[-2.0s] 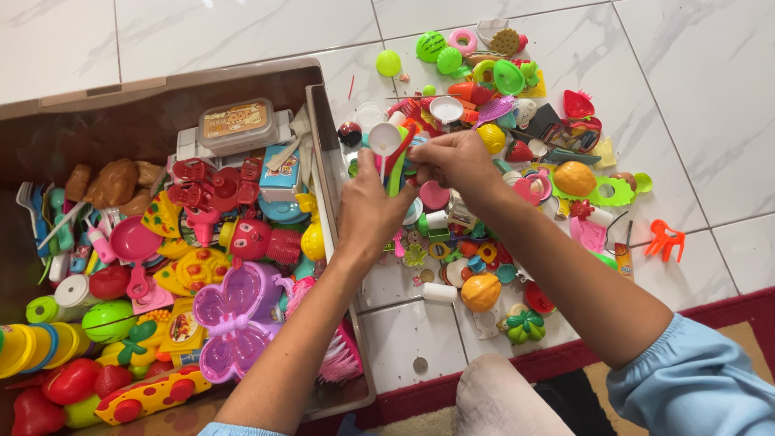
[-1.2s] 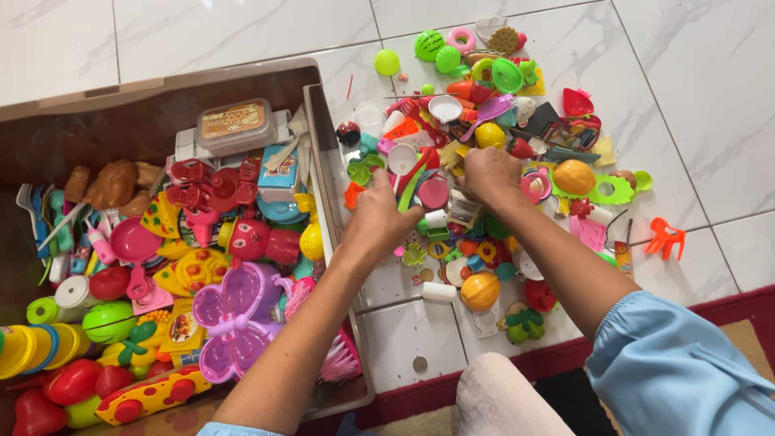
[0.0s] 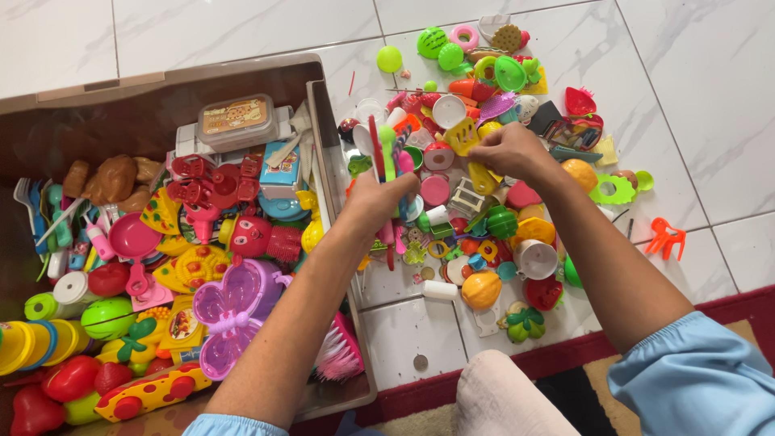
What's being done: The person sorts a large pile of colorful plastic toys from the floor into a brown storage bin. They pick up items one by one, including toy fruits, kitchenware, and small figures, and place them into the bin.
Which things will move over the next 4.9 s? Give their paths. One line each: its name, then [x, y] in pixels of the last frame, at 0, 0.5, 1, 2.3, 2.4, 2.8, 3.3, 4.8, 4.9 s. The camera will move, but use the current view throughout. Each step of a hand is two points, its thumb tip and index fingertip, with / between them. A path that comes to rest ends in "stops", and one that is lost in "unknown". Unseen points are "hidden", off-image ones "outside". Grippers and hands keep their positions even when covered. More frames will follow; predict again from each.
bunch of toy utensils with white ladle: [387, 182] [388, 181] [391, 168] outside outside [16, 203] [44, 189] [35, 218] [35, 218]
yellow slotted toy spatula: [470, 150] [421, 160] [417, 154] hidden hidden hidden hidden hidden hidden
left hand: [412, 187]/[407, 196] [419, 171]/[405, 163] [430, 177]/[405, 156] [18, 216]/outside [24, 219]/outside [67, 212]/outside [59, 195]/[7, 162] [155, 128]/[63, 60] [208, 125]/[134, 49]
right hand: [471, 155]/[477, 161] [427, 160]/[431, 173] [432, 149]/[424, 169] [450, 176]/[421, 173] [454, 177]/[426, 174] [444, 178]/[420, 178] [448, 178]/[424, 179] [474, 185]/[450, 184] [473, 188]/[450, 188]

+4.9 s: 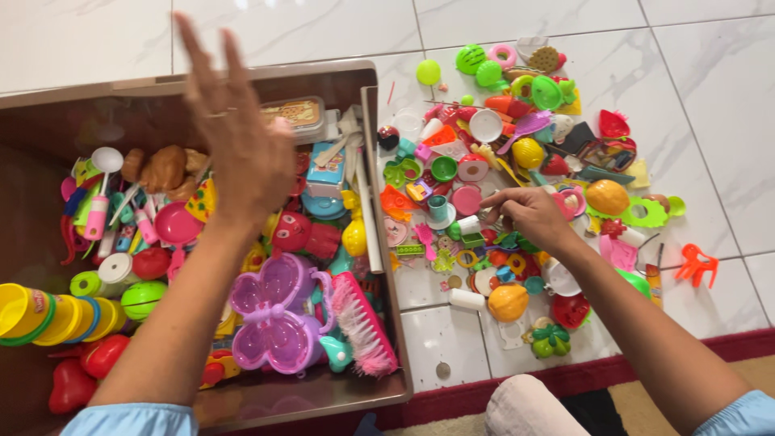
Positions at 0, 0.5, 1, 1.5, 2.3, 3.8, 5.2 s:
small pink toy hairbrush: [426, 240] [426, 240] [426, 240] [420, 237] [421, 237] [419, 180] [415, 179]
left hand: [268, 132]/[221, 59] [447, 152]/[434, 82] [407, 150]/[406, 128] [393, 146]/[403, 136] [397, 155]/[407, 158] [408, 161]/[421, 154] [405, 157]/[422, 152]
right hand: [505, 206]/[481, 205] [495, 220]/[475, 221] [480, 228]/[464, 228] [423, 268]/[423, 247] [422, 248]/[436, 248] [482, 183]/[480, 176] [530, 130]/[544, 128]

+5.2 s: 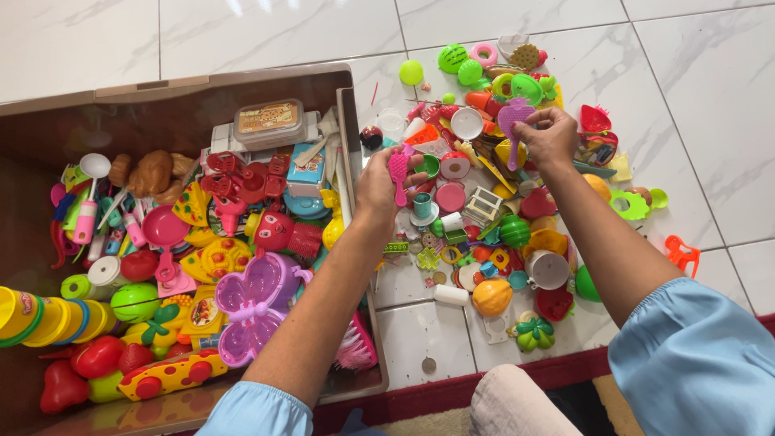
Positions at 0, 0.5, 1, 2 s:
purple toy hairbrush: [515, 125] [513, 134] [439, 147] [390, 160]
right hand: [515, 124]/[529, 121] [516, 130]/[528, 127] [452, 149]/[450, 157] [435, 178]/[431, 174]

